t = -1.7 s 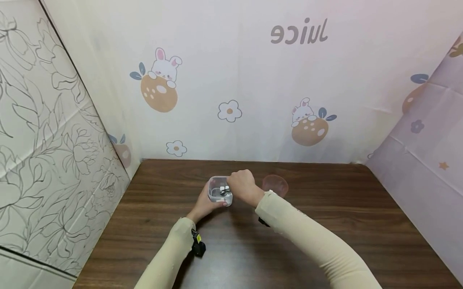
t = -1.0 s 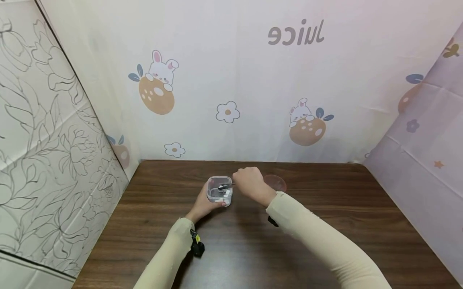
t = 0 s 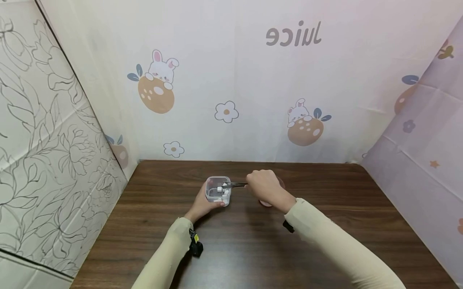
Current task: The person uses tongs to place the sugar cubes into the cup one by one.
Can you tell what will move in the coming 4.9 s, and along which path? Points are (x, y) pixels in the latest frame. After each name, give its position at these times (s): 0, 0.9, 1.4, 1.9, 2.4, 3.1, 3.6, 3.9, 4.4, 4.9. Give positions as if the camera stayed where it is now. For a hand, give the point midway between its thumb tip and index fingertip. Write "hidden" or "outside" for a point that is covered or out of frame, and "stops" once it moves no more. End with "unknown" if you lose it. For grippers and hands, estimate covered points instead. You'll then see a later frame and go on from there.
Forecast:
metal tongs: (236, 185) (251, 180) (264, 178) (279, 178) (284, 183) (283, 186) (279, 187) stops
white sugar cube: (225, 185) (237, 177) (249, 174) (263, 174) (270, 179) (270, 185) (267, 187) hidden hidden hidden
right hand: (257, 190) (272, 184) (287, 184) (301, 187) (308, 192) (303, 193) (299, 192) stops

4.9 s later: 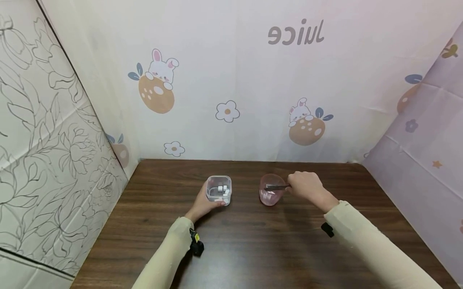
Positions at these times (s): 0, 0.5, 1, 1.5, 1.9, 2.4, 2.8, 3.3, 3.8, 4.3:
metal tongs: (278, 187) (283, 180) (278, 176) (265, 176) (254, 177) (243, 178) (236, 180) (230, 182) (228, 184) (227, 186)
right hand: (298, 191) (305, 187) (300, 183) (287, 182) (276, 183) (263, 183) (258, 184) (253, 185) (250, 187) (245, 189)

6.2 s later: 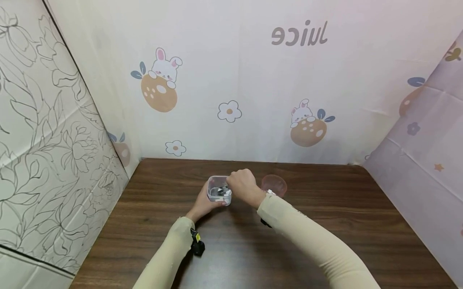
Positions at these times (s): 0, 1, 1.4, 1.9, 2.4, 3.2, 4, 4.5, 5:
metal tongs: (224, 189) (234, 184) (241, 181) (247, 180) (258, 178) (273, 176) (288, 183) stops
white sugar cube: (221, 189) (225, 184) (230, 182) (236, 180) (245, 178) (259, 175) (274, 180) (274, 184) (275, 192)
right hand: (243, 186) (255, 188) (264, 184) (271, 184) (283, 183) (301, 184) (313, 191) stops

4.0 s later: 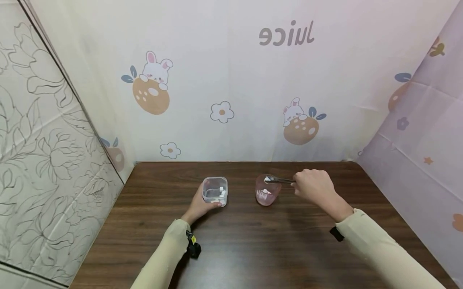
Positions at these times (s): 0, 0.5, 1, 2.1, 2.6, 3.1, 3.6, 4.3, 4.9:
metal tongs: (281, 181) (279, 184) (279, 184) (268, 178) (251, 178) (238, 181) (230, 183) (224, 184) (220, 188)
white sugar cube: (267, 179) (267, 183) (268, 191) hidden hidden hidden hidden hidden hidden
right hand: (305, 188) (304, 190) (302, 189) (295, 184) (274, 184) (261, 185) (251, 186) (244, 187) (237, 184)

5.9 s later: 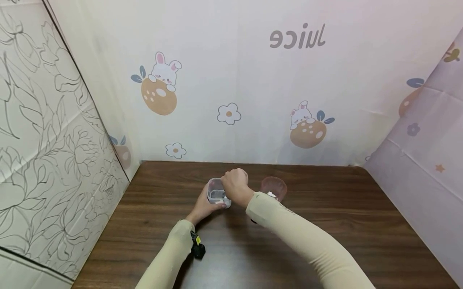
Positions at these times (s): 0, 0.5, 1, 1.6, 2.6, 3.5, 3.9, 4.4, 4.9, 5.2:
metal tongs: (225, 192) (225, 192) (225, 192) (226, 189) (239, 182) (263, 175) (274, 175) (287, 181) (286, 190) (286, 189)
white sugar cube: hidden hidden hidden (223, 189) (231, 183) (250, 175) (260, 174) (272, 179) (273, 189) hidden
right hand: (238, 187) (238, 187) (241, 189) (247, 186) (260, 189) (288, 180) (299, 182) (310, 189) (309, 198) (309, 198)

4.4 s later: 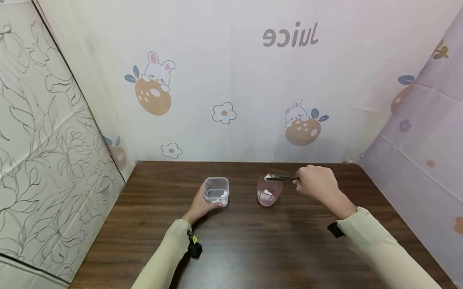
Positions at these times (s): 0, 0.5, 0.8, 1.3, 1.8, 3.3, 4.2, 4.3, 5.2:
metal tongs: (282, 178) (282, 188) (281, 187) (280, 180) (265, 179) (228, 188) (226, 192) stops
white sugar cube: (268, 177) (269, 187) hidden hidden hidden hidden hidden hidden hidden
right hand: (305, 186) (304, 195) (305, 195) (303, 188) (289, 185) (248, 187) (242, 188) stops

